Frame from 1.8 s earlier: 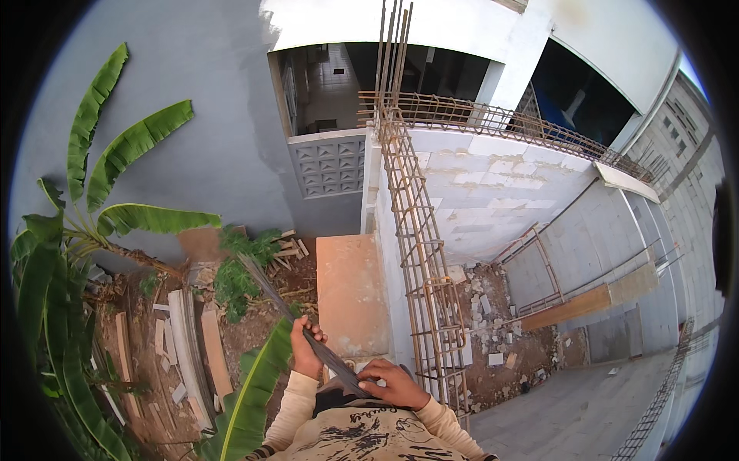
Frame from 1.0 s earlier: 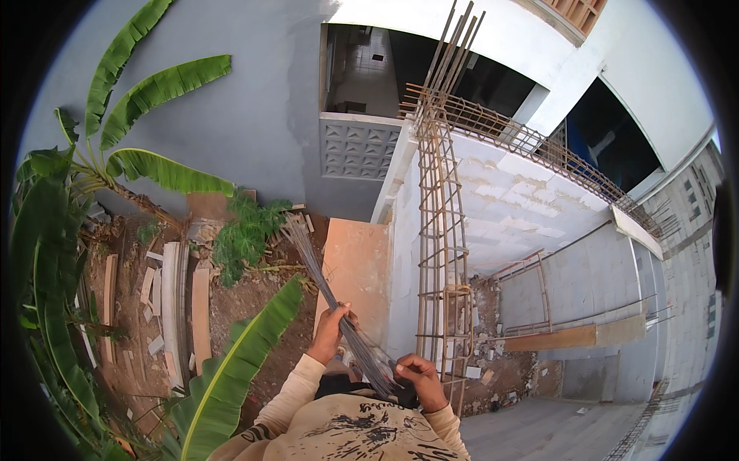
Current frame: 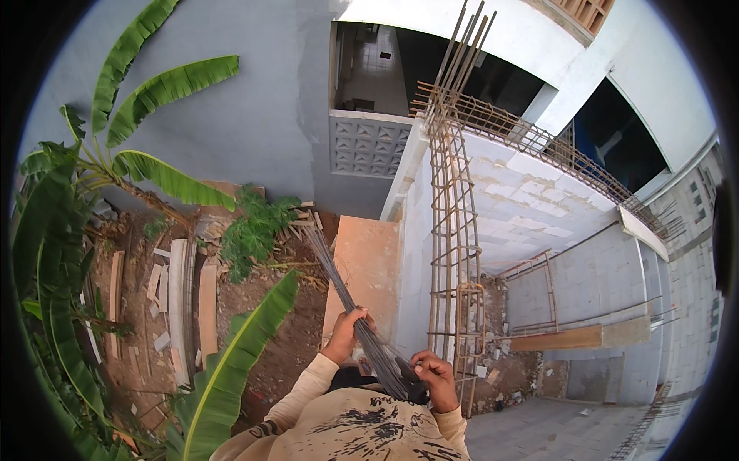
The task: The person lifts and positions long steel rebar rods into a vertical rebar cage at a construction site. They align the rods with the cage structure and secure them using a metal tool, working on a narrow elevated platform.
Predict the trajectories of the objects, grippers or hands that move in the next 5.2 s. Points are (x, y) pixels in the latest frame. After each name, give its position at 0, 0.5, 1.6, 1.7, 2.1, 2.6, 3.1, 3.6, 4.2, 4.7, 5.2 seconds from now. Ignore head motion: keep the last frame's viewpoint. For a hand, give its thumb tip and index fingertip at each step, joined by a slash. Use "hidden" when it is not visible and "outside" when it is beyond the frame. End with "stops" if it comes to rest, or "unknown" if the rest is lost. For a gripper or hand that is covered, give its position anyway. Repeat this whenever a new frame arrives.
bundle of dark tie wire: (352, 313) (355, 314) (353, 314) (353, 314) (354, 321) (344, 326) (370, 308) (391, 289) (452, 307) (473, 343) hidden
rectangular rebar stirrup: (466, 317) (466, 317) (466, 317) (466, 317) (466, 317) (466, 317) (466, 317) (466, 317) (473, 330) (479, 358) (425, 419)
left hand: (362, 308)/(367, 316) (363, 307)/(365, 318) (356, 301)/(361, 313) (355, 302)/(360, 313) (358, 304)/(362, 315) (338, 299)/(339, 310) (380, 282)/(377, 286) (400, 265)/(400, 276) (473, 293)/(480, 302) (497, 337)/(498, 333) (440, 390)/(441, 388)
right hand: (416, 367)/(423, 377) (407, 378)/(416, 386) (400, 394)/(407, 388) (401, 396)/(408, 390) (402, 399)/(409, 392) (398, 388)/(394, 384) (405, 378)/(412, 366) (435, 341)/(441, 336) (445, 360)/(448, 360) (439, 458)/(440, 458) outside

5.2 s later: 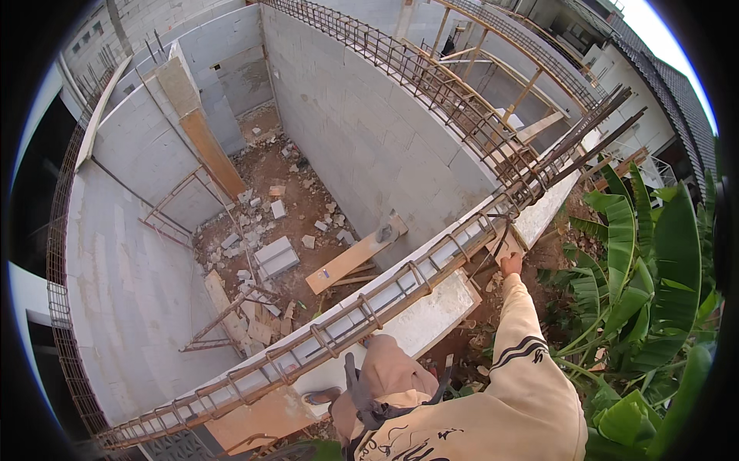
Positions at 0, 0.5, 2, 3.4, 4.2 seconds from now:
rectangular rebar stirrup: (252, 445) hidden (347, 458) (375, 447) (361, 444)
rusty pipe bending tool: (377, 292) (377, 292) (377, 292) (368, 334) (387, 308)
left hand: outside outside outside/(351, 458) outside (335, 389)/(339, 389)
right hand: (503, 258)/(512, 252) (492, 246)/(496, 246) (353, 367)/(355, 363) (374, 334)/(366, 332) (390, 308)/(381, 305)

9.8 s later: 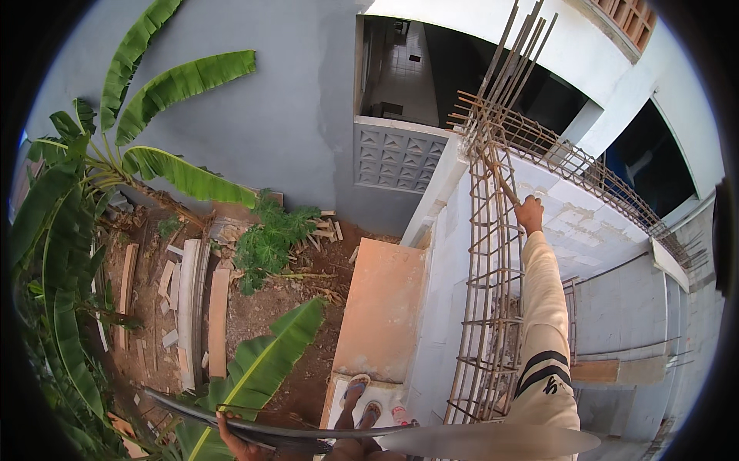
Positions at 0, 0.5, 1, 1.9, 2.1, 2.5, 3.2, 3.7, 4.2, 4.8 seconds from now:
bundle of dark tie wire: (248, 438) (281, 394) (309, 359) (257, 408) (239, 406) (239, 401) (268, 361) hidden hidden hidden
rectangular rebar stirrup: hidden (334, 397) (336, 372) hidden hidden hidden hidden hidden hidden hidden
gray galvanized pipe tool: (277, 432) (294, 393) (432, 305) (524, 188) (518, 179) (522, 170) (509, 164) hidden hidden hidden
left hand: (215, 411)/(224, 412) (255, 367)/(264, 365) (310, 336)/(315, 339) (250, 387)/(254, 392) (247, 398)/(252, 403) (251, 398)/(254, 402) (283, 364)/(285, 371) (400, 301)/(400, 303) (551, 435)/(559, 421) outside
right hand: (516, 204)/(526, 200) (393, 429)/(394, 429) (464, 434)/(460, 439) (539, 212)/(545, 211) (523, 193)/(530, 193) (534, 182)/(536, 181) (404, 405)/(398, 393) (442, 448)/(452, 442) outside outside

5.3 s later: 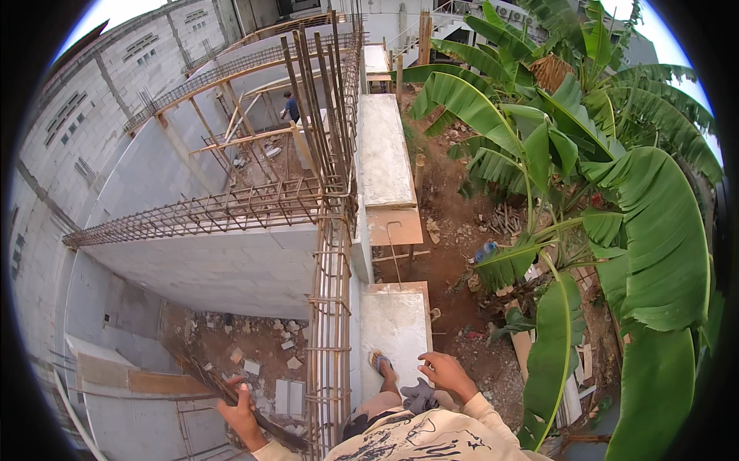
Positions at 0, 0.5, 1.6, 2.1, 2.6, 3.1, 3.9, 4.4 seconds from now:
bundle of dark tie wire: (237, 401) (281, 346) (325, 343) (330, 343) (330, 344) (321, 339) hidden hidden
long dark brown steel pipe: hidden (369, 126) (369, 126) (369, 126) (370, 121) (393, 107) (377, 86) (426, 81)
left hand: (243, 385)/(237, 378) (297, 344)/(293, 343) (335, 337)/(332, 357) (344, 338)/(337, 348) (343, 335)/(337, 351) (338, 349)/(331, 360) (311, 372)/(304, 380) (281, 393)/(272, 401)
right hand: (420, 368)/(421, 358) (433, 264)/(435, 247) (352, 111)/(362, 95) (372, 81)/(377, 79) (343, 102)/(349, 111) (369, 80)/(369, 93) (358, 48)/(359, 62) (414, 31)/(407, 47)

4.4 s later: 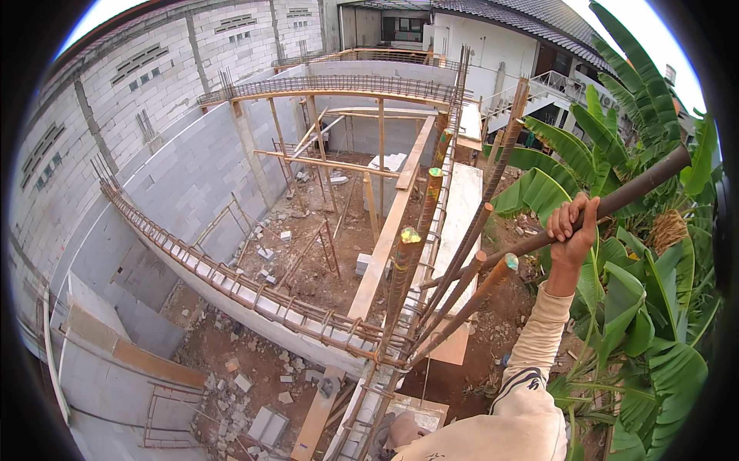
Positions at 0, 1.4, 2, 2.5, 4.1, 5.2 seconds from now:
long dark brown steel pipe: (554, 233) (226, 436) outside outside outside hidden
right hand: (598, 197)/(577, 218) outside unknown

